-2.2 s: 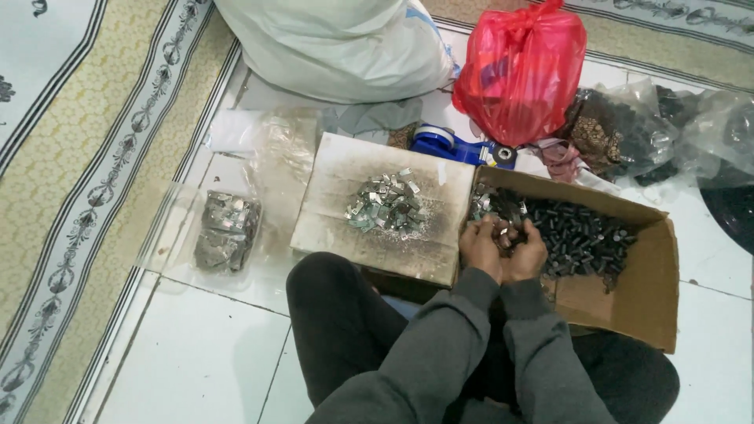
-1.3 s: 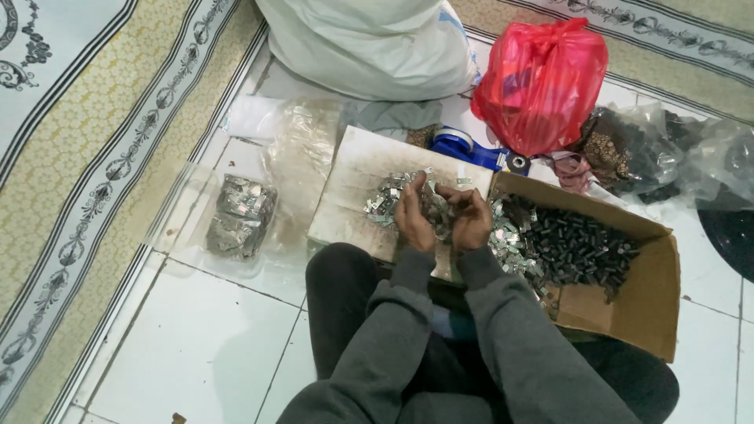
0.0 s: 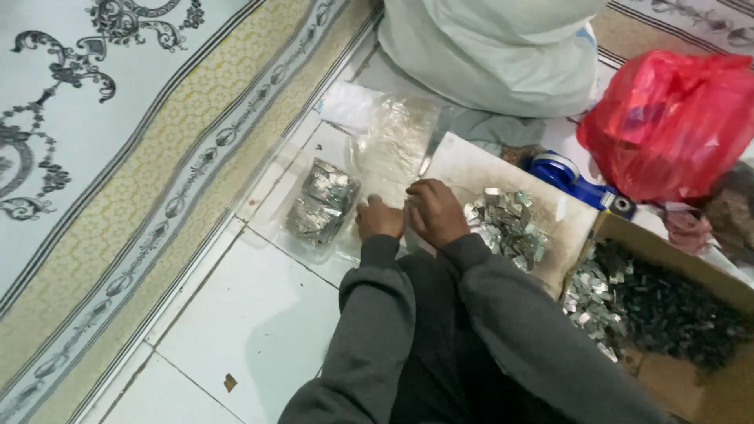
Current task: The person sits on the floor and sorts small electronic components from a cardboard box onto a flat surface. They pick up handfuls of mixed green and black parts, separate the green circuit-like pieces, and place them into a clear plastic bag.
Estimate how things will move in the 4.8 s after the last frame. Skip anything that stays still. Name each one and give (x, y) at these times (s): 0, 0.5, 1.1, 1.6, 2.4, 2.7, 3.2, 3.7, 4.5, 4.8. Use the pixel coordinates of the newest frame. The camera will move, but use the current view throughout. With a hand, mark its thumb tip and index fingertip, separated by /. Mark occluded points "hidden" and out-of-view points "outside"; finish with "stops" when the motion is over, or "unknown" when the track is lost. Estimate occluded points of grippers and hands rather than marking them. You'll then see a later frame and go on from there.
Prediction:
clear plastic bag: hidden (391, 165) (449, 154) (556, 222) (567, 265) (567, 253) (569, 250) (540, 257) (560, 259) (537, 249)
left hand: (399, 206)/(379, 202) (385, 215)/(377, 212) (424, 196)/(388, 150) (482, 270)/(483, 240) (489, 274)/(474, 234) (496, 287)/(475, 247) (502, 295)/(483, 261) (521, 287)/(500, 251) (554, 302)/(541, 277) (551, 277)/(536, 263)
right hand: (410, 205)/(407, 191) (395, 200)/(395, 199) (478, 157)/(498, 107) (618, 175)/(633, 145) (669, 262)/(669, 254) (671, 227)/(673, 221) (681, 227)/(725, 209) (538, 308)/(543, 302) (576, 296)/(591, 285) (577, 295)/(591, 279)

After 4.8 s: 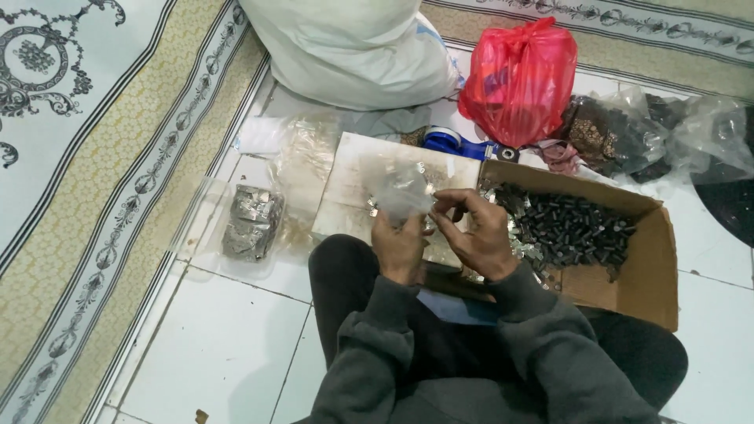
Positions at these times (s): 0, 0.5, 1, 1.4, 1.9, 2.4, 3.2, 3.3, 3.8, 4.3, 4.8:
clear plastic bag: (398, 188) (399, 211) (372, 207) (324, 194) (339, 180) (344, 183) stops
handful of small silvery metal pieces: (401, 191) (401, 191) (401, 191) (401, 191) (412, 187) (399, 190) (404, 191) (408, 192) (416, 196) (420, 194) (421, 177)
left hand: (419, 209)/(409, 203) (408, 227)/(398, 225) (398, 221)/(376, 216) (350, 204)/(349, 192) (371, 197)/(369, 185) (372, 194)/(376, 171) (377, 198)/(384, 176) (379, 199)/(384, 177) (383, 199)/(385, 175) stops
right hand: (435, 213)/(434, 195) (432, 229)/(434, 225) (411, 211)/(412, 220) (383, 196)/(385, 197) (378, 198)/(379, 187) (384, 215)/(409, 163) (416, 169)/(417, 180) (428, 161)/(425, 177) (436, 158)/(429, 154) (448, 153)/(445, 173) (435, 144)/(430, 160)

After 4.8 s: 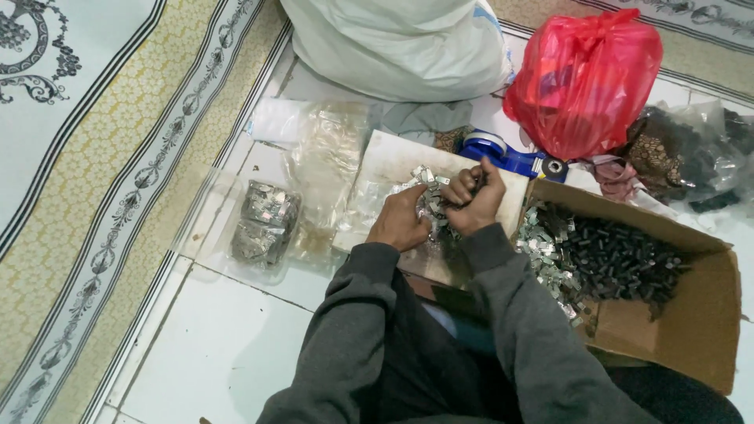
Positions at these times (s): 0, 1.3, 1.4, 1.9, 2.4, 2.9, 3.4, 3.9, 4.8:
handful of small silvery metal pieces: (459, 191) (436, 202) (432, 198) (437, 204) (430, 203) (455, 204) (475, 195) (482, 197) (434, 203)
left hand: (422, 219)/(425, 187) (429, 220)/(427, 182) (427, 214)/(427, 179) (408, 203)/(411, 181) (418, 209)/(424, 180) (421, 218)/(425, 185) (423, 218)/(427, 184) (424, 220)/(429, 186) (428, 222)/(431, 186)
right hand: (483, 159)/(475, 177) (439, 192)/(445, 169) (437, 203)/(438, 182) (437, 219)/(464, 176) (435, 209)/(428, 194) (483, 162)/(465, 188) (503, 157)/(484, 176) (527, 162)/(498, 175) (467, 173)/(457, 186)

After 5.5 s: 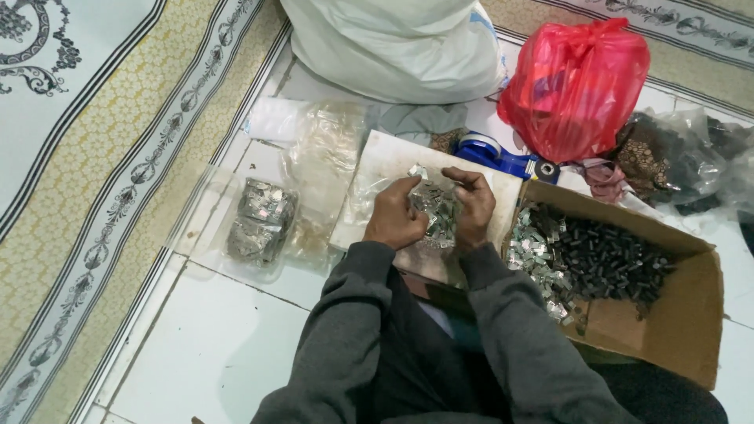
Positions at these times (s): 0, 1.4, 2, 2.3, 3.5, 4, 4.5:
clear plastic bag: (370, 194) (373, 194) (374, 193) (374, 194) (375, 193) (354, 161) (386, 180)
handful of small silvery metal pieces: (436, 210) (446, 212) (484, 198) (480, 198) (437, 204) (432, 214) (432, 209)
left hand: (418, 212)/(421, 174) (421, 222)/(428, 185) (423, 223)/(430, 185) (423, 224)/(429, 186) (425, 219)/(429, 178) (352, 177)/(360, 120) (385, 183)/(397, 135)
right hand: (458, 191)/(453, 174) (484, 168)/(464, 198) (504, 168)/(497, 183) (494, 159)/(492, 179) (451, 184)/(451, 172) (477, 215)/(482, 209) (383, 227)/(392, 183)

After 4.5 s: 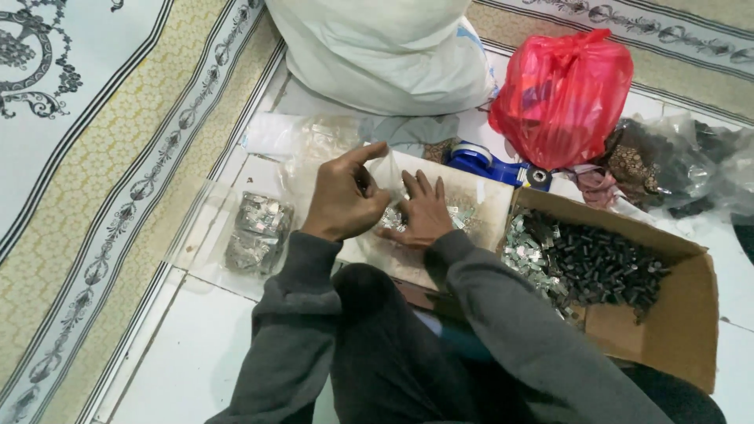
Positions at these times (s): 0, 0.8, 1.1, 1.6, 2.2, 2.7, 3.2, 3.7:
clear plastic bag: (377, 188) (374, 199) (374, 200) (376, 202) (384, 204) (386, 205) (385, 205) (378, 212)
handful of small silvery metal pieces: (426, 217) (441, 219) (447, 212) (470, 206) (482, 186) (458, 205) (451, 209) (444, 211)
left hand: (376, 192)/(386, 145) (429, 212)/(437, 167) (428, 215)/(436, 174) (435, 219)/(444, 179) (451, 222)/(452, 182) (451, 224)/(453, 181) (453, 227)/(451, 183) (439, 226)/(441, 188)
right hand: (378, 234)/(387, 192) (421, 210)/(431, 200) (457, 181)/(453, 181) (485, 172)/(478, 189) (494, 156)/(484, 173) (473, 186)/(468, 181) (487, 204)/(473, 201) (447, 214)/(452, 203)

